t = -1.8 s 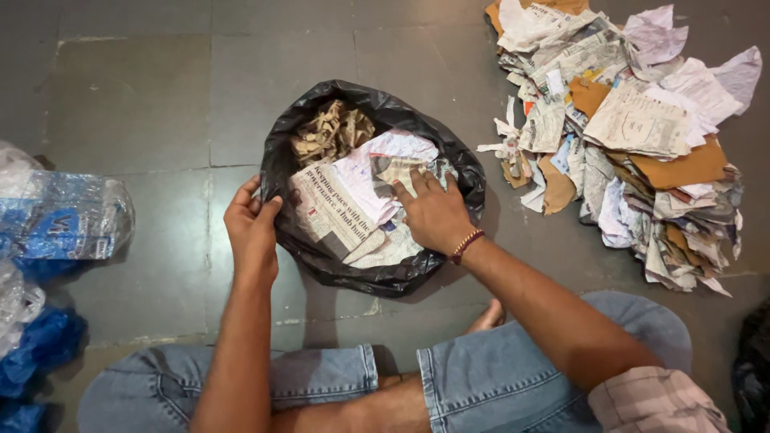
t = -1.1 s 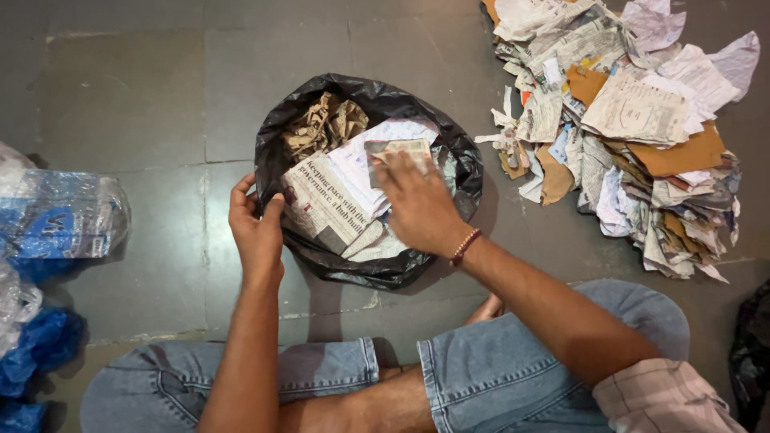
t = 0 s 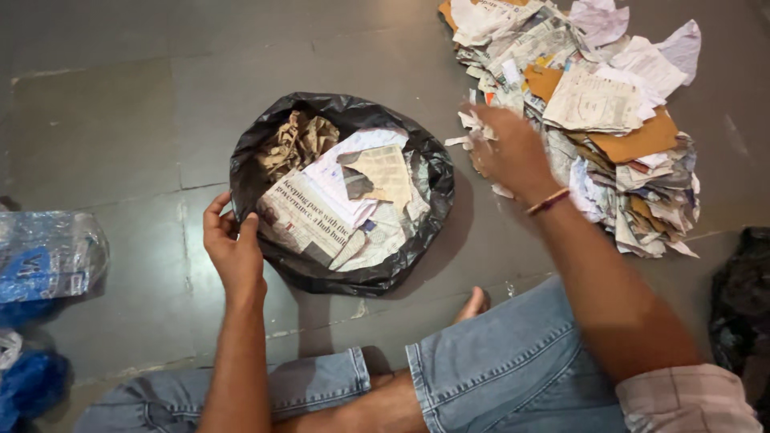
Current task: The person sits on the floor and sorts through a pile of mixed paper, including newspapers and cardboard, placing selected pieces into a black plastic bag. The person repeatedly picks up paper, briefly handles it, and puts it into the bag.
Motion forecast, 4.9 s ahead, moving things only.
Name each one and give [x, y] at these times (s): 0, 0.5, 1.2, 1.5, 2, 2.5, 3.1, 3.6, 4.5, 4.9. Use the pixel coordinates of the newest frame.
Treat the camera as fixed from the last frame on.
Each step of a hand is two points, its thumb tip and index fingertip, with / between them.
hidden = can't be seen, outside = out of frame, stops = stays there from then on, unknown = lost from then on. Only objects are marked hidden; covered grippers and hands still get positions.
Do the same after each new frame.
black plastic bag: [342, 194] [346, 191] [347, 190] [346, 190] [343, 194] [343, 192] [344, 196] [344, 196] [348, 189] [352, 180]
folded off-white newspaper piece: [593, 101] [598, 101] [609, 86] [597, 53] [409, 122] [283, 198] [297, 169] stops
left hand: [255, 215]/[232, 192] [258, 214]/[235, 191] [260, 212]/[237, 189] [259, 212]/[236, 188] [256, 214]/[231, 190] [257, 214]/[245, 193] [239, 212]/[207, 191] [354, 251]/[343, 206] [292, 229]/[237, 184] [265, 216]/[237, 180]
right hand: [472, 143]/[471, 111] [553, 118]/[596, 89] [587, 101]/[591, 87] [612, 66]/[615, 54] [445, 109]/[438, 99] [278, 239]/[265, 215] [318, 192]/[312, 168] [350, 219]/[362, 168] [328, 249]/[310, 200] [329, 229]/[328, 183]

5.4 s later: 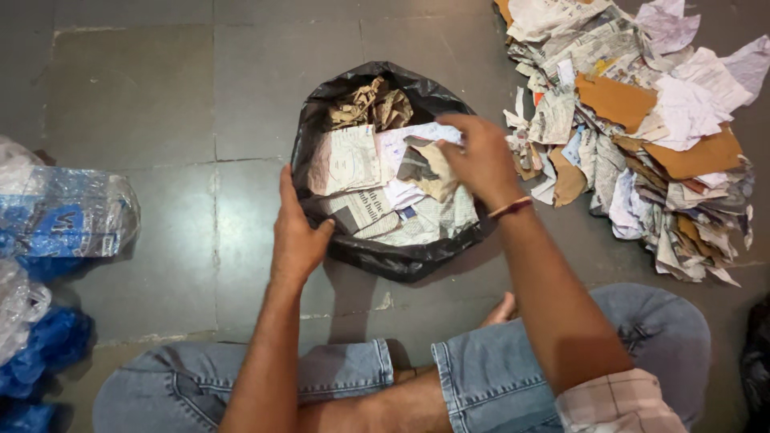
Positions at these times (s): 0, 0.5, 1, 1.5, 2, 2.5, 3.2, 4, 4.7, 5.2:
black plastic bag: [392, 172] [409, 174] [417, 164] [412, 176] [412, 176] [412, 176] [412, 176] [404, 182] [436, 173] [448, 153]
left hand: [332, 221]/[281, 167] [395, 230]/[407, 207] [416, 194]/[436, 155] [416, 212]/[422, 196] [383, 225]/[385, 210] [367, 216]/[358, 178] [368, 232]/[363, 188] [301, 200]/[270, 170] [292, 194]/[275, 173] [296, 190]/[276, 167]
right hand: [437, 143]/[438, 123] [494, 132]/[499, 118] [486, 148]/[485, 131] [394, 173]/[381, 146] [371, 208]/[369, 177] [368, 220]/[368, 177] [368, 227]/[371, 173] [366, 218]/[375, 164] [556, 99]/[563, 77] [593, 124]/[631, 82]

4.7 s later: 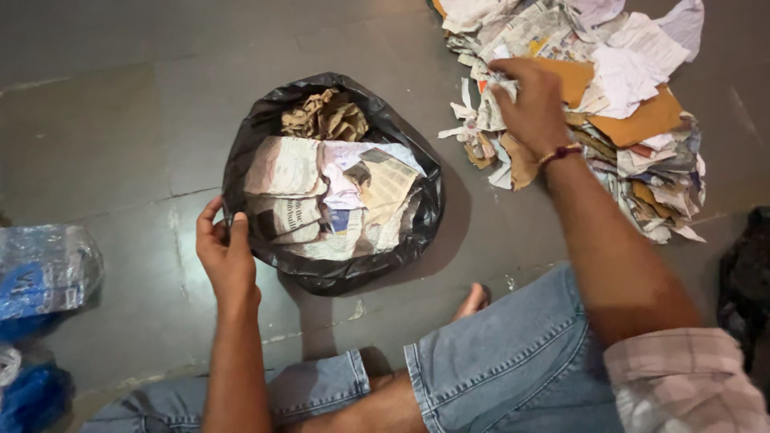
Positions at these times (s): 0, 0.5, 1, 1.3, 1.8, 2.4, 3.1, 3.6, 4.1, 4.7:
black plastic bag: [333, 184] [341, 170] [331, 173] [323, 182] [317, 187] [328, 182] [333, 175] [329, 182] stops
torn brown cardboard piece: [570, 81] [559, 79] [537, 51] [382, 147] [344, 204] [373, 190] stops
printed paper with yellow border: hidden hidden [525, 79] [525, 79] [525, 79] [525, 79] [552, 44] [383, 105] [328, 216] [337, 215]
left hand: [243, 216]/[224, 197] [246, 212]/[223, 191] [249, 211]/[223, 187] [250, 213]/[222, 190] [252, 216]/[223, 191] [254, 213]/[225, 188] [258, 211]/[231, 186] [255, 213]/[227, 189] [255, 213]/[227, 188] [263, 218]/[233, 189]
right hand: [494, 88]/[497, 66] [541, 107]/[570, 61] [557, 67]/[541, 47] [416, 148]/[387, 131] [346, 258]/[324, 221] [485, 103]/[489, 74] [570, 82]/[574, 55] [420, 126]/[409, 105] [349, 258]/[321, 215] [350, 243]/[334, 224]

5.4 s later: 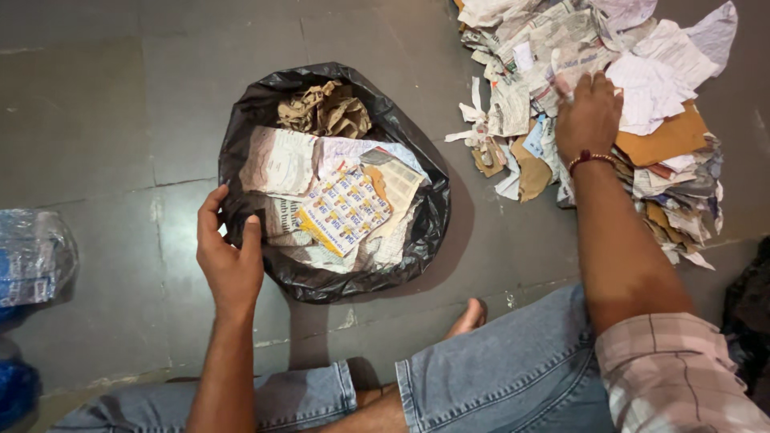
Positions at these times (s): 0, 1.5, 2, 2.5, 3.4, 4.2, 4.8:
black plastic bag: [333, 183] [325, 199] [324, 194] stops
newspaper piece with red print: [581, 72] [271, 239] [304, 251] [303, 247] hidden [292, 243] [292, 243]
small grayish newspaper scrap: [508, 108] [508, 108] [508, 108] [504, 112] [374, 176] [394, 166] [391, 169]
left hand: [253, 217]/[224, 188] [237, 235]/[230, 196] [265, 224]/[254, 193] [321, 243]/[328, 211] [342, 235]/[336, 196] [409, 199]/[403, 165] [410, 204]/[404, 166]
right hand: [563, 102]/[587, 73] [291, 280]/[272, 266] [482, 140]/[476, 125] [512, 143]/[512, 109] [396, 189]/[379, 162] [417, 167]/[415, 145] [480, 166]/[491, 125]

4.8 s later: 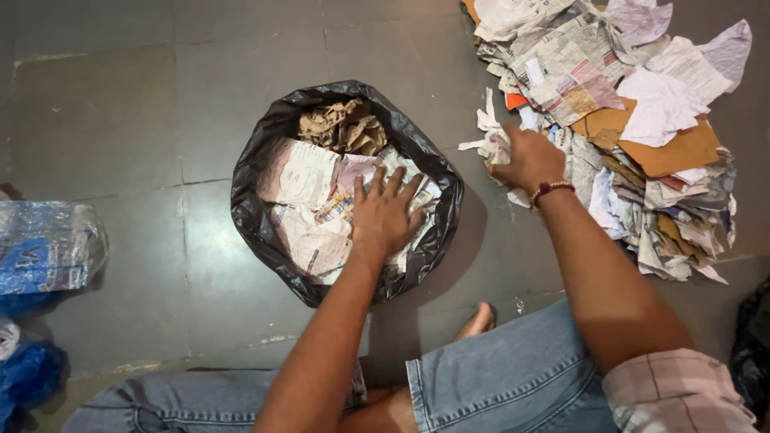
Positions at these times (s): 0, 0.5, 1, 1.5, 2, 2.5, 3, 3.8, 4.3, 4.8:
bunch of paper and cardboard scraps: [500, 156] [503, 156] [391, 183] [388, 178] [401, 166] [401, 171] [402, 167] [402, 167] [402, 167] hidden
wrinkled white paper: [658, 106] [658, 106] [658, 106] [658, 106] [658, 106] [658, 106] [658, 106] [653, 100] [694, 62] [375, 183]
left hand: [424, 209]/[418, 172] [422, 209]/[418, 172] [424, 203]/[418, 176] [423, 212]/[414, 184] [407, 221]/[405, 211] [427, 217]/[421, 179] [428, 215]/[422, 174] [426, 223]/[423, 183] [427, 223]/[423, 184] [422, 210]/[416, 180]
right hand: [493, 175]/[504, 135] [503, 153]/[503, 144] [402, 195]/[397, 167] [412, 174]/[420, 128] [446, 161]/[443, 147] [432, 178]/[427, 163] [524, 127]/[532, 107] [652, 120]/[679, 109] [740, 42]/outside [400, 172]/[411, 136]

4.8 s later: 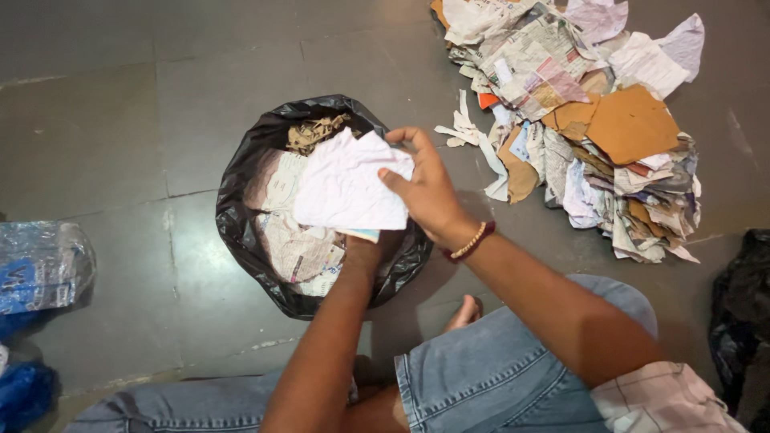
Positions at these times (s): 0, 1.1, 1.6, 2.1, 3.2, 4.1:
wrinkled white paper: [353, 183] [366, 193] [362, 177] [378, 170] stops
pink and yellow newspaper scrap: [552, 87] [552, 87] [552, 87] [552, 87] [508, 82] [336, 171]
left hand: [405, 209]/[398, 180] [366, 237]/[382, 207] [400, 199]/[394, 173] [400, 200]/[399, 170] [400, 201]/[396, 170] [301, 190]/[305, 182]
right hand: [377, 172]/[386, 137] [410, 185]/[415, 172] [403, 179]/[399, 172] [448, 155]/[450, 138] [512, 82]/[533, 93] [391, 178]/[385, 130]

